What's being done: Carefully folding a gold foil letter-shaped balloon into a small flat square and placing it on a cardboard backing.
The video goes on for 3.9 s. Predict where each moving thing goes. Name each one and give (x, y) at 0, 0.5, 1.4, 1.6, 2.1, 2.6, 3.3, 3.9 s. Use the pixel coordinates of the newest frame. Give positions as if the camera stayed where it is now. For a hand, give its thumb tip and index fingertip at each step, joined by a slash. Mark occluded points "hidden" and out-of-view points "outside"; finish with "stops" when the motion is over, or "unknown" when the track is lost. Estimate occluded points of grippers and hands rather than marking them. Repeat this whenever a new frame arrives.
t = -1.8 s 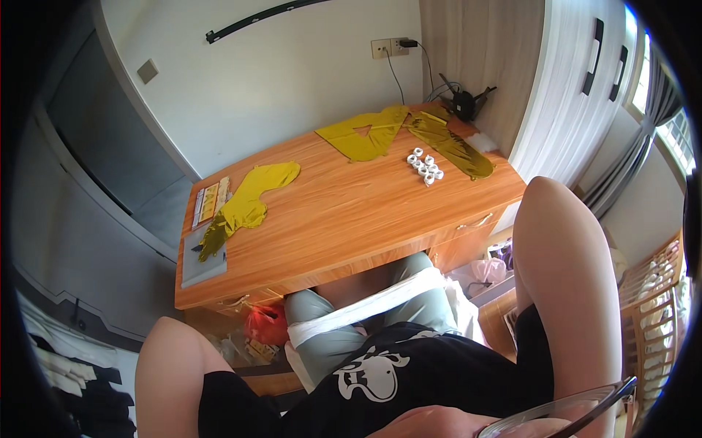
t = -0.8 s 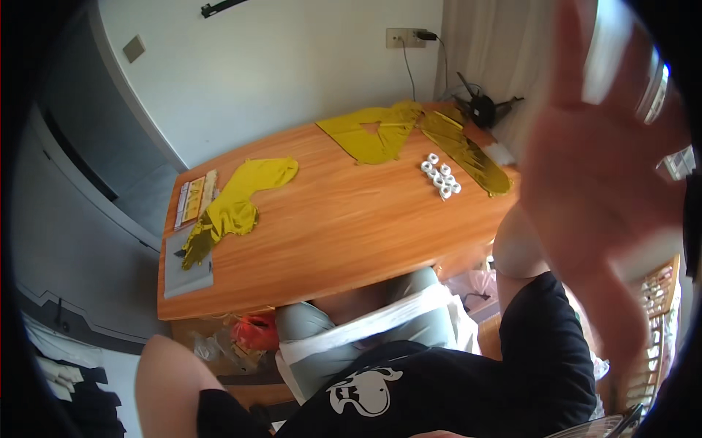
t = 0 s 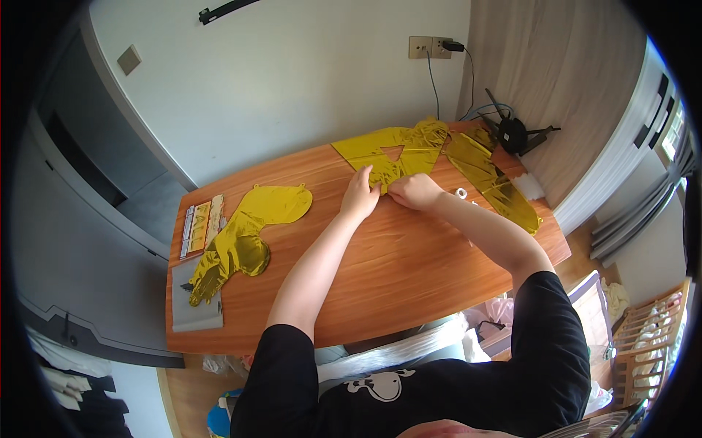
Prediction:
gold foil letter A balloon: (393, 151) (392, 149) (396, 118) (389, 101) (483, 40) (551, 255) (390, 327) (344, 294)
left hand: (380, 183)/(369, 164) (394, 182)/(380, 161) (395, 191)/(391, 180) (392, 188)/(387, 183) (398, 189)/(397, 181) (446, 250)/(406, 173) (332, 331)/(311, 292) (300, 286)/(284, 261)
right hand: (394, 196)/(391, 193) (400, 169)/(404, 172) (420, 64)/(421, 65) (423, 39)/(426, 41) outside (530, 295)/(527, 293) (376, 212)/(379, 183) (362, 280)/(362, 243)

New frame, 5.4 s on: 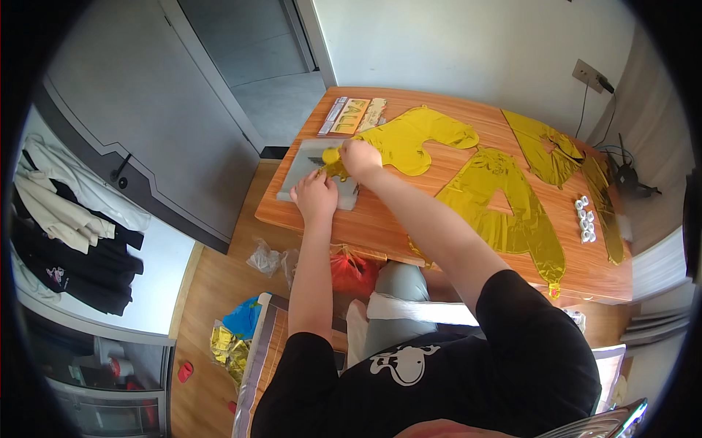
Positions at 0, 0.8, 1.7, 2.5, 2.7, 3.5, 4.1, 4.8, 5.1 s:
gold foil letter F balloon: (397, 139) (574, 84) (528, 226) (497, 227) (503, 227) (504, 221) (525, 196) stops
left hand: (330, 179)/(324, 172) (323, 169)/(318, 158) (448, 226)/(453, 198) (449, 230)/(453, 200) (448, 231)/(450, 201) (448, 230)/(452, 199) (433, 204)/(438, 186) (619, 255)/(622, 253) (618, 253)/(619, 250)
right hand: (344, 147)/(347, 152) (598, 87)/(587, 76) (510, 255)/(521, 227) (538, 198)/(541, 196) (540, 186)/(539, 187) (494, 207)/(504, 180) (569, 217)/(571, 207) (614, 260)/(616, 260) (616, 260)/(617, 260)

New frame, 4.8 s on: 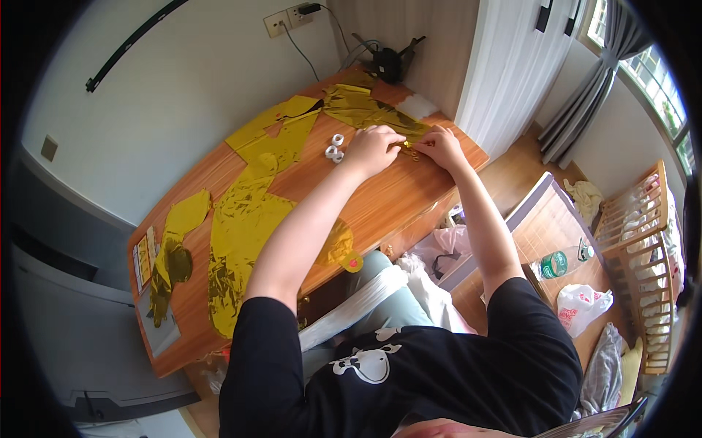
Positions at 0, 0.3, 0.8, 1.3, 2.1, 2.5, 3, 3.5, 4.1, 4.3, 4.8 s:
gold foil letter L balloon: (371, 113) (375, 111) (371, 113) (368, 110) (362, 107) (369, 113) (368, 64) outside (247, 190) (260, 222) (272, 231)
left hand: (401, 147)/(405, 139) (410, 139)/(410, 134) (407, 135)/(406, 131) (406, 140)/(403, 128) (401, 134)/(398, 134) (408, 154)/(396, 135) (415, 153)/(393, 134) (386, 102)/(388, 95) (205, 170)/(228, 155) (223, 203)/(221, 190) (244, 235)/(231, 214)
right hand: (416, 146)/(420, 142) (418, 144)/(421, 141) (422, 135)/(425, 136) (423, 131)/(427, 134) (416, 141)/(421, 134) (417, 123)/(419, 120) (408, 32)/(409, 30) outside (290, 249)/(281, 248) (300, 277)/(284, 276) (298, 300)/(277, 290)

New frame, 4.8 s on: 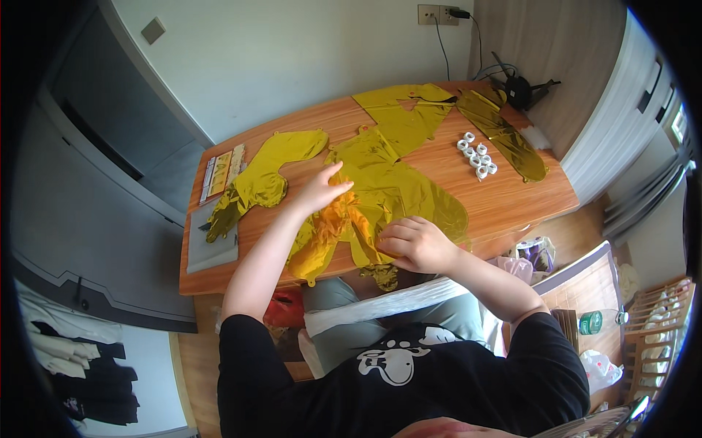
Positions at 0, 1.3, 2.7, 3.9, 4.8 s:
gold foil letter F balloon: (367, 243) (367, 243) (367, 243) (380, 205) (376, 204)
gold foil letter L balloon: (389, 192) (377, 216) (376, 221) stops
left hand: (356, 185)/(342, 162) (344, 222)/(325, 169) (350, 212)/(337, 163) unknown
right hand: (394, 264)/(381, 246) (431, 193)/(424, 187) (433, 196)/(421, 184) (401, 128)/(414, 111) (367, 121)/(387, 94)

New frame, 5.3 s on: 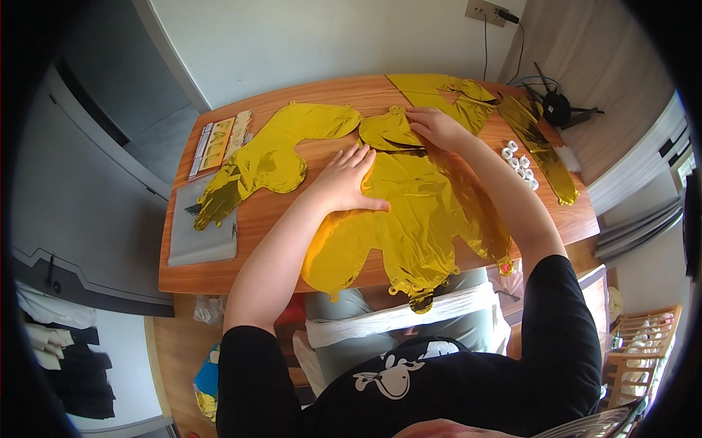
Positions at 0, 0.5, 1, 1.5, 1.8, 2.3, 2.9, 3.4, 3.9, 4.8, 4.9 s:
gold foil letter A balloon: (356, 224) (356, 224) (356, 224) (356, 224) (402, 206) (403, 208) (398, 208) (377, 220) stops
gold foil letter L balloon: (417, 224) (417, 224) (417, 224) (417, 224) (417, 224) (421, 225) (419, 226) (417, 227) (419, 241) stops
right hand: (412, 126)/(406, 114) (400, 134)/(398, 114) (393, 141)/(398, 109) (453, 161)/(469, 148) (490, 233)/(505, 227) (460, 230)/(481, 191) (495, 224)/(510, 197) (417, 227)/(415, 216) (438, 174)/(437, 155) (412, 195)/(415, 155) (411, 197)/(415, 156)

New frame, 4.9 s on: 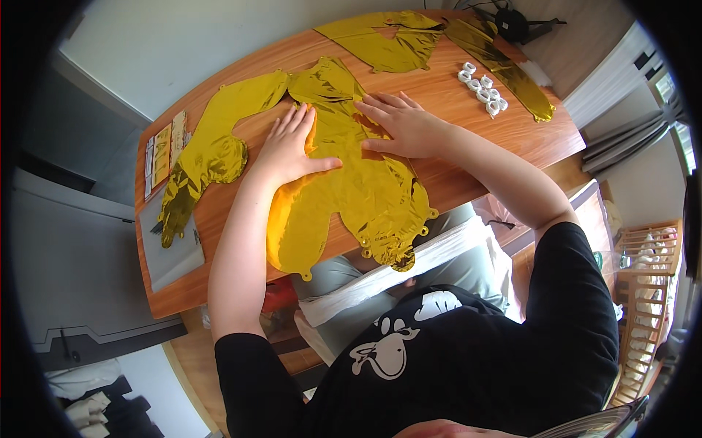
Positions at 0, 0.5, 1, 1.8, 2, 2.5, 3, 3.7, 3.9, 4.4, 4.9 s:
gold foil letter A balloon: (329, 192) (329, 192) (329, 192) (326, 167) (335, 165) (332, 170) (350, 169) stops
gold foil letter F balloon: (362, 164) (362, 164) (362, 164) (351, 162) (356, 162) (348, 168) (338, 139) stops

